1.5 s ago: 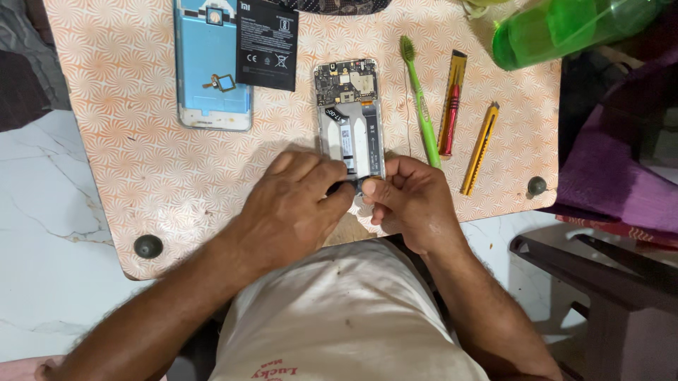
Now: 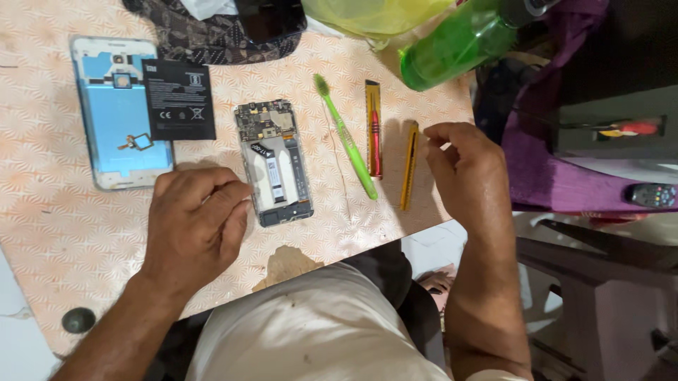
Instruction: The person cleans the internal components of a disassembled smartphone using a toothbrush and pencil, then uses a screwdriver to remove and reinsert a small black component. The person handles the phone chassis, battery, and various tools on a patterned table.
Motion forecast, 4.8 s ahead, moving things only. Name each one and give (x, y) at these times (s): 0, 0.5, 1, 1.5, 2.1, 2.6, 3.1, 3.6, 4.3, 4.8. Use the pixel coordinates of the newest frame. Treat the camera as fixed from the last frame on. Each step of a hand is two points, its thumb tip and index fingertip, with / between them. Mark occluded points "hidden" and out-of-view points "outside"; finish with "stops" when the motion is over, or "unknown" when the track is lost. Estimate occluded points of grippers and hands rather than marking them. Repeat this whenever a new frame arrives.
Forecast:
red precision screwdriver: (375, 141) (377, 134) (402, 151) (379, 202) (353, 209) (351, 207) (349, 206) (325, 220) stops
left hand: (247, 208)/(248, 190) (260, 208)/(260, 195) (270, 236)/(266, 210) (269, 244)/(266, 215) (267, 233)/(269, 227) (267, 233)/(270, 225) (266, 233)/(269, 227) (258, 237)/(265, 224) (266, 240)/(268, 225) (264, 241)/(267, 225)
right hand: (427, 149)/(431, 132) (382, 156)/(389, 129) (405, 157)/(401, 138) (366, 208)/(370, 188) (351, 218)/(375, 191) (347, 217)/(368, 192) (344, 215)/(363, 191) (324, 224)/(332, 211) (324, 232)/(324, 216) (325, 228)/(326, 212)

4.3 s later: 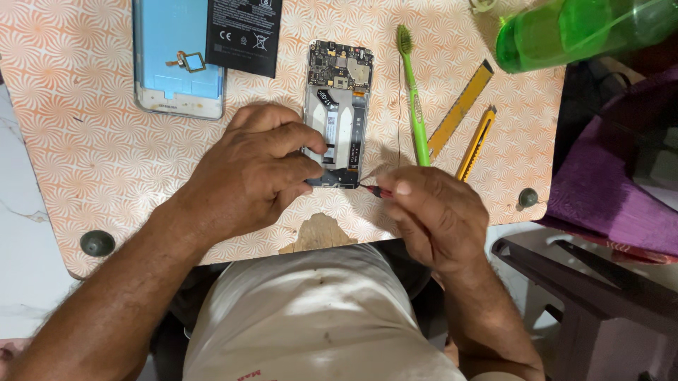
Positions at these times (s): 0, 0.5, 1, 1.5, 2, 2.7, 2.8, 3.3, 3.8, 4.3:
right hand: (387, 201)/(400, 185) (390, 198)/(404, 180) (389, 198)/(400, 183) (398, 194)/(396, 185) (379, 196)/(396, 175) (401, 197)/(402, 180) (392, 196)/(407, 172) (391, 190)/(396, 168) (377, 203)/(394, 180) (388, 189)/(404, 168)

